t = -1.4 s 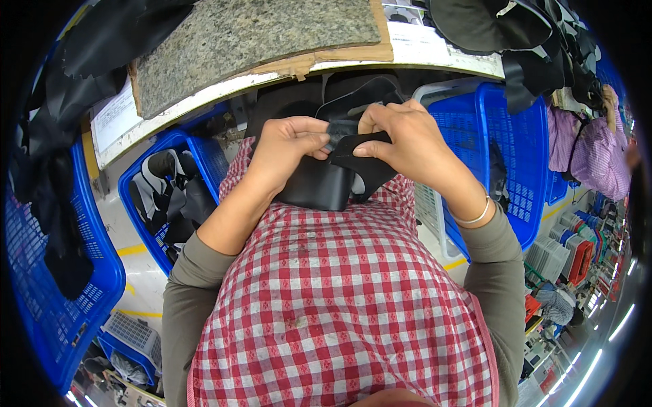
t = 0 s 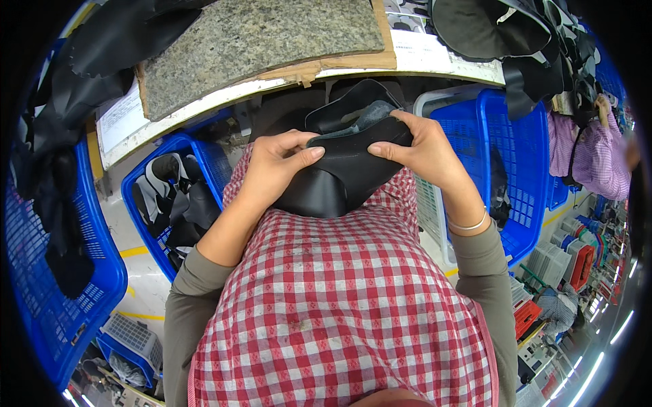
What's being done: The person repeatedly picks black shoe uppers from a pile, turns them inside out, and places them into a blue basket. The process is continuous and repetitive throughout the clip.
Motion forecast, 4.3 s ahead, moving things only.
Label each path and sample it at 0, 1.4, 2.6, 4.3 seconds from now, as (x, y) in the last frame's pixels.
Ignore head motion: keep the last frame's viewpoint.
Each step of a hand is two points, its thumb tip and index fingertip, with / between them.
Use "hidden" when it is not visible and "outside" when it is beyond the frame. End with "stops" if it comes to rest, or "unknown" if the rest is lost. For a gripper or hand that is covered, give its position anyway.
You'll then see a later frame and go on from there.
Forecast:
left hand: (322, 151)/(324, 143) (357, 164)/(367, 136) (366, 129)/(357, 136) unknown
right hand: (375, 147)/(382, 125) (393, 141)/(400, 140) (352, 166)/(369, 151) (316, 161)/(314, 152)

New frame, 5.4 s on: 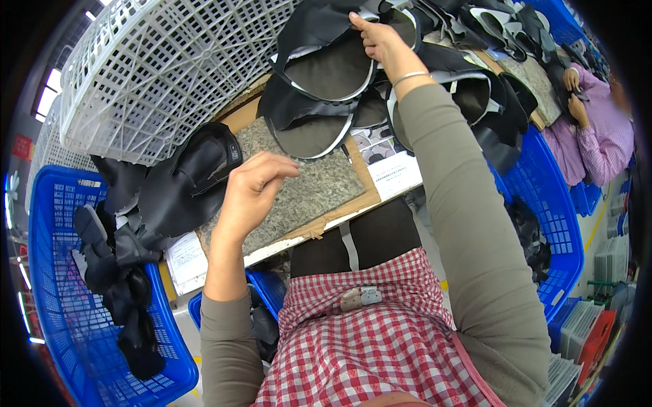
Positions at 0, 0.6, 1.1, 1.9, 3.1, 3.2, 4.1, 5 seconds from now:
black shoe upper with olive lining: (326, 49) (282, 198) (281, 241) (267, 218) (268, 236) (267, 235) (258, 213) (315, 161)
left hand: (279, 179)/(292, 174) (264, 240)/(260, 220) (263, 258)/(261, 242) (262, 247)/(268, 241) (274, 275)/(268, 267) (273, 273)/(263, 266) (257, 282)/(252, 267) (356, 274)/(374, 253)
right hand: (344, 14)/(354, 28) (340, 224)/(332, 215) (317, 207)/(323, 197) (310, 212)/(268, 189) (300, 243)/(283, 242) (300, 242)/(285, 242) (305, 242)/(293, 241) (348, 152)/(336, 155)

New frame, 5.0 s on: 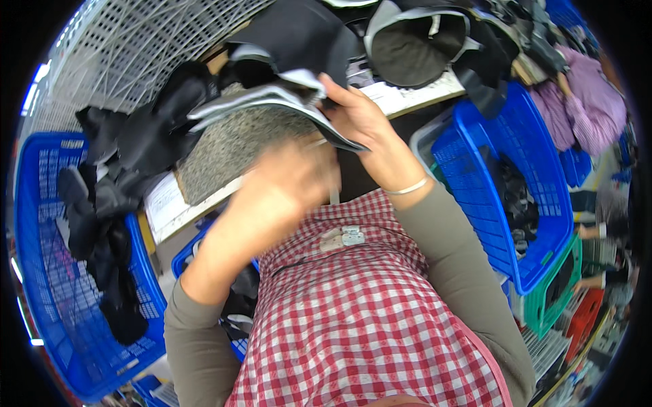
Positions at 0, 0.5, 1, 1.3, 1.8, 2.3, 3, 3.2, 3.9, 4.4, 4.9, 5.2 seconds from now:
black shoe upper with olive lining: (285, 66) (283, 89) (288, 118) (289, 113) (310, 39) (311, 95) (279, 115) (272, 123) (269, 155) (330, 249) (338, 196) (345, 193)
left hand: (333, 195)/(352, 170) (269, 145)/(270, 136) (302, 173)/(307, 163) (307, 170)/(308, 155) (281, 157)/(273, 111) (281, 155)/(318, 137) (262, 149)/(294, 138) (268, 166)/(298, 150) (264, 213)/(269, 204) (365, 208)/(368, 186) (287, 234)/(302, 232) (316, 227)/(312, 207)
right hand: (324, 73)/(312, 79) (320, 103)/(312, 106) (344, 115)/(322, 119) (340, 126)/(318, 127) (346, 69)/(340, 74) (329, 119)/(321, 121) (310, 118)/(305, 119) (304, 124)/(299, 124) (301, 167)/(312, 169) (352, 231)/(358, 226) (370, 235)/(365, 229) (365, 231)/(362, 227)

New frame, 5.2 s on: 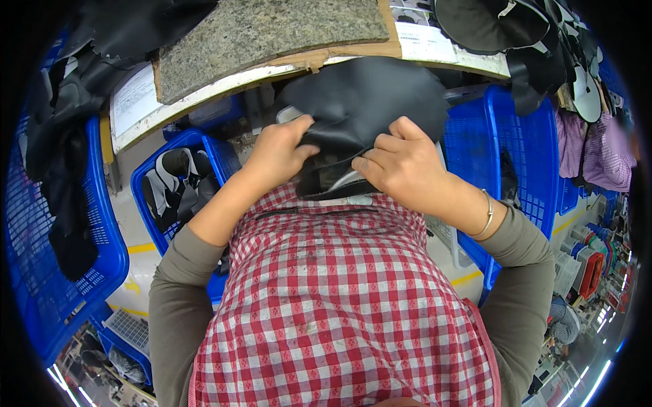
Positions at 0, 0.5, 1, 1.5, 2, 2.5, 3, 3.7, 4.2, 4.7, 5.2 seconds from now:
black shoe upper with olive lining: (362, 120) (358, 121) (352, 128) (353, 125) (353, 132) (317, 164) (360, 160) (360, 160) (366, 160) (363, 163) (355, 156)
left hand: (311, 152)/(313, 127) (346, 152)/(349, 145) (348, 154)/(356, 145) (347, 155)/(357, 146) (352, 156)/(352, 149) (314, 124)/(304, 124) (333, 128)/(350, 118) (346, 122)/(355, 126) (350, 136)/(361, 138) (352, 128)/(347, 130) (331, 142)/(325, 104)
right hand: (377, 170)/(375, 165) (361, 169)/(367, 156) (365, 154)/(379, 152) (362, 154)/(376, 155) (360, 157)/(369, 153) (322, 147)/(344, 139) (382, 172)/(392, 162) (372, 169)/(366, 158) (373, 176)/(368, 170) (359, 167)/(361, 161) (351, 154)/(355, 140)

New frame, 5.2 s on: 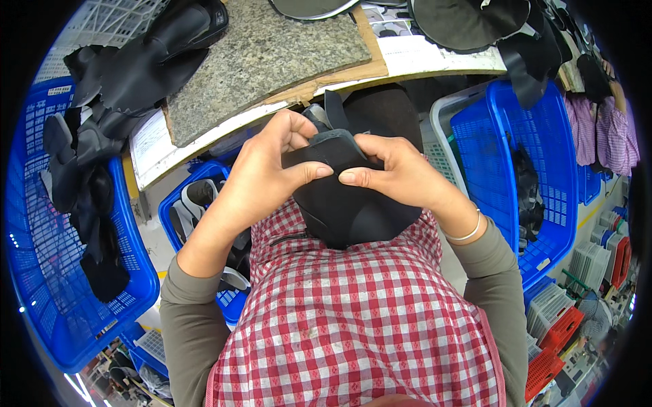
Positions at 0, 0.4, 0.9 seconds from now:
left hand: (322, 171)/(312, 137) (322, 174)/(315, 136) (333, 168)/(327, 156)
right hand: (341, 181)/(346, 166) (334, 184)/(341, 165) (340, 176)/(367, 169)

